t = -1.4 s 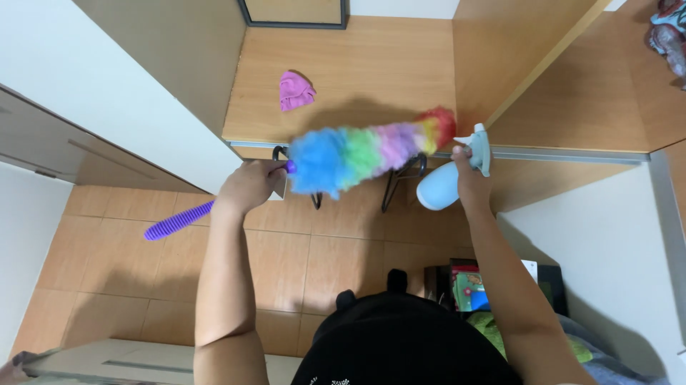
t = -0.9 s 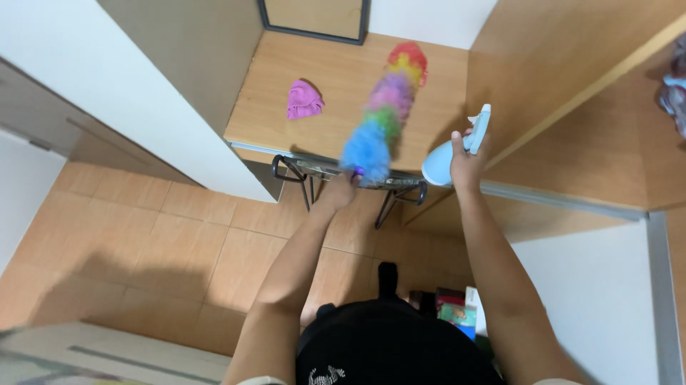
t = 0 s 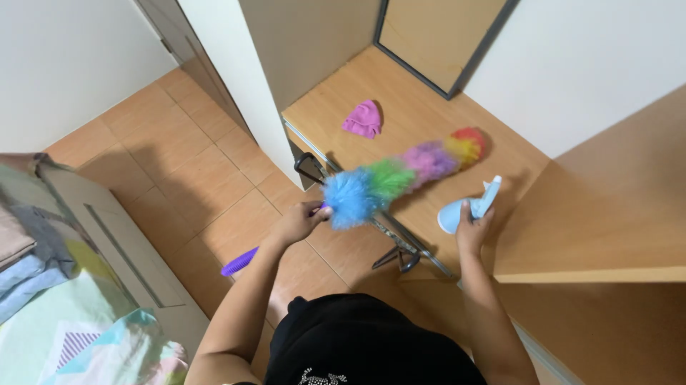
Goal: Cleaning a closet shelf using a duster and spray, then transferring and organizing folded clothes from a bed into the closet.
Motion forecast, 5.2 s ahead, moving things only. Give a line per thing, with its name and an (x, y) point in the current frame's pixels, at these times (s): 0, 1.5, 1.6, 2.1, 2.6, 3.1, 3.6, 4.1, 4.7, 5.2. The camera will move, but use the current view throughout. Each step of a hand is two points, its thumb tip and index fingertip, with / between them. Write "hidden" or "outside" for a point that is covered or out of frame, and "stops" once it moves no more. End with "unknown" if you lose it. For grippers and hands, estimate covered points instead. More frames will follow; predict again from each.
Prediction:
rainbow feather duster: (388, 180) (288, 89) (295, 85) (340, 111) (348, 141) (284, 103) (279, 103) (231, 70) outside outside
pink cleaning cloth: (363, 120) (359, 109) (359, 107) (377, 146) (377, 169) (335, 146) (331, 163) (340, 177) (362, 185) (357, 177)
left hand: (330, 209)/(326, 210) (235, 129)/(233, 133) (240, 127)/(239, 129) (281, 121)/(283, 122) (293, 141)/(296, 136) (243, 143)/(244, 145) (250, 146)/(245, 145) (200, 147)/(204, 151) (213, 80)/(221, 91) (237, 56)/(244, 73)
right hand: (465, 202)/(483, 198) (346, 117)/(358, 98) (343, 118)/(356, 97) (368, 157)/(374, 145) (360, 175)/(372, 168) (319, 158)/(331, 144) (321, 182)/(326, 165) (331, 200)/(335, 182) (350, 195)/(363, 183) (341, 184)/(355, 177)

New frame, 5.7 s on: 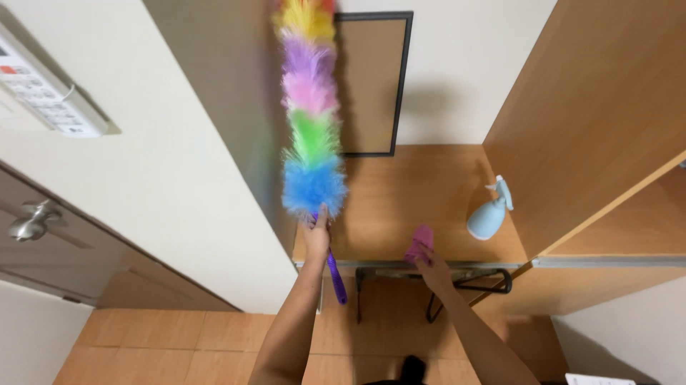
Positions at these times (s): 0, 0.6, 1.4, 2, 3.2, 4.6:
rainbow feather duster: (314, 136) (356, 82) (429, 53) (527, 54) (479, 108) (380, 206)
pink cleaning cloth: (420, 245) (446, 142) (575, 79) (606, 73) (532, 136) (414, 218)
left hand: (321, 204)/(323, 218) (373, 128)/(370, 130) (432, 94)/(430, 100) (506, 81)/(507, 82) (449, 145)/(448, 149) (346, 223)/(344, 227)
right hand: (417, 258)/(418, 245) (440, 157)/(446, 139) (554, 100)/(574, 78) (593, 95)/(606, 73) (539, 144)/(539, 134) (424, 218)/(421, 211)

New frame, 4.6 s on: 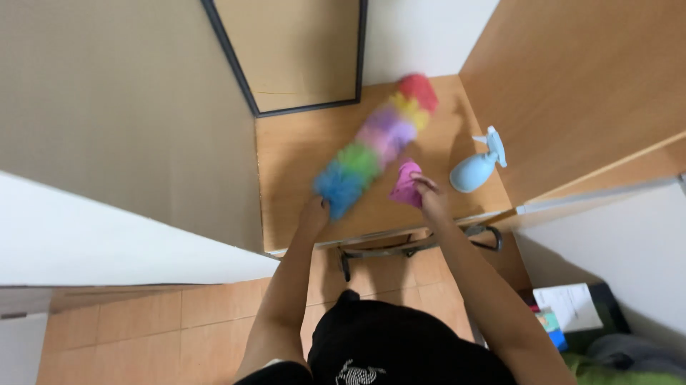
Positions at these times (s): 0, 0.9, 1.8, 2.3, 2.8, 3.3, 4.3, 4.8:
rainbow feather duster: (358, 163) (330, 165) stops
light blue spray bottle: (476, 168) (476, 168) (476, 168) (490, 170) (488, 169) (497, 177) (546, 234) (502, 194)
pink cleaning cloth: (406, 183) (378, 221) (426, 201) (432, 188) (422, 191) (424, 208) (415, 206) (444, 183)
left hand: (324, 193)/(322, 197) (339, 224)/(333, 231) (422, 207)/(424, 205) (422, 198)/(416, 185) (458, 202)/(434, 190) (458, 192)/(448, 186) (440, 217)/(421, 198) (469, 205)/(450, 183)
right hand: (418, 182)/(413, 174) (385, 227)/(381, 215) (447, 214)/(443, 202) (493, 173)/(507, 151) (489, 154)/(493, 144) (502, 152)/(498, 140) (528, 208)/(524, 205) (501, 173)/(496, 165)

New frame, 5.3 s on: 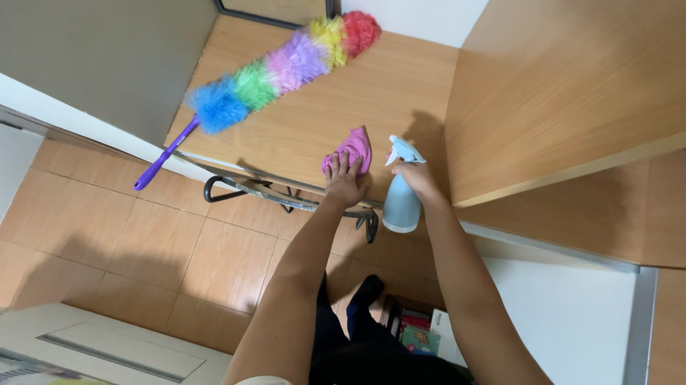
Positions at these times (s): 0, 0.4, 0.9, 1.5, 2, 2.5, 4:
light blue spray bottle: (402, 196) (410, 205) (407, 207) (408, 208) (413, 200) (399, 174) (387, 119)
pink cleaning cloth: (350, 152) (354, 150) (332, 136) (350, 124) (314, 136) (385, 131) (375, 77)
left hand: (368, 186)/(360, 155) (370, 185)/(363, 154) (353, 157)/(341, 135) (372, 146)/(363, 126) (335, 155)/(325, 136) (382, 157)/(393, 142) (374, 89)/(373, 73)
right hand: (394, 170)/(391, 147) (399, 174)/(397, 154) (406, 175)/(405, 173) (411, 171)/(410, 171) (413, 164)/(412, 162) (419, 139)/(418, 136) (401, 121)/(409, 111)

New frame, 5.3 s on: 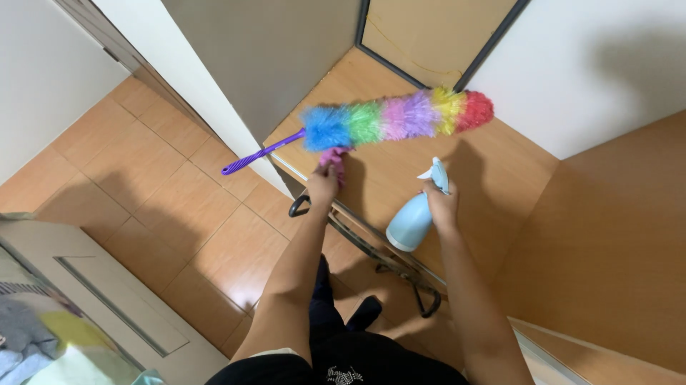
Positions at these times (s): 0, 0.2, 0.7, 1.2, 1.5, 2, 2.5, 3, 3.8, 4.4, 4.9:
rainbow feather duster: (364, 122) (365, 122) (360, 112) (394, 149) stops
light blue spray bottle: (414, 216) (402, 189) (381, 173) (382, 155) (382, 161) (401, 148) (351, 145) (330, 175) outside (552, 376) (584, 268)
pink cleaning cloth: (333, 161) (316, 144) (300, 84) (322, 114) (332, 125) (382, 106) (313, 89) (311, 156) (623, 306) (640, 205) outside
left hand: (334, 167)/(332, 162) (317, 145)/(316, 145) (303, 92)/(299, 91) (329, 128)/(320, 138) (332, 135)/(322, 128) (396, 128)/(394, 111) (319, 106)/(311, 91) (298, 153)/(298, 160) (595, 340)/(624, 306) (654, 231)/(677, 201) outside
right hand: (426, 181)/(426, 174) (413, 162)/(418, 148) (385, 145)/(388, 129) (379, 119)/(377, 108) (373, 126)/(372, 119) (393, 111)/(395, 108) (347, 115)/(347, 94) (339, 141)/(351, 119) outside outside (662, 299)/outside

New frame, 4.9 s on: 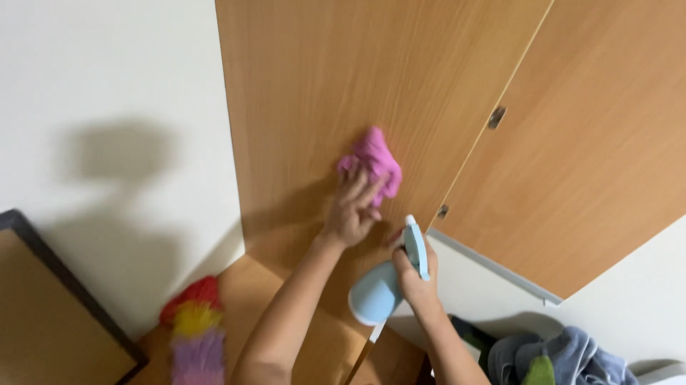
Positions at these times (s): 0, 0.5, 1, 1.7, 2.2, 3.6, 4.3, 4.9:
light blue spray bottle: (384, 283) (340, 279) (351, 328) (436, 357) (479, 308) (417, 222) (396, 216) (418, 267)
pink cleaning cloth: (372, 165) (289, 176) (284, 244) (390, 316) (386, 263) (354, 208) (307, 205) (361, 255)
left hand: (370, 205)/(373, 165) (290, 187)/(275, 172) (303, 249)/(289, 233) (371, 305)/(383, 305) (401, 274)/(387, 261) (379, 209)/(365, 203) (353, 197)/(342, 191) (398, 262)/(375, 255)
right hand: (401, 252)/(396, 238) (346, 246)/(341, 238) (340, 290)/(338, 285) (429, 329)/(424, 318) (472, 283)/(462, 276) (399, 201)/(397, 204) (373, 204)/(372, 205) (392, 255)/(387, 255)

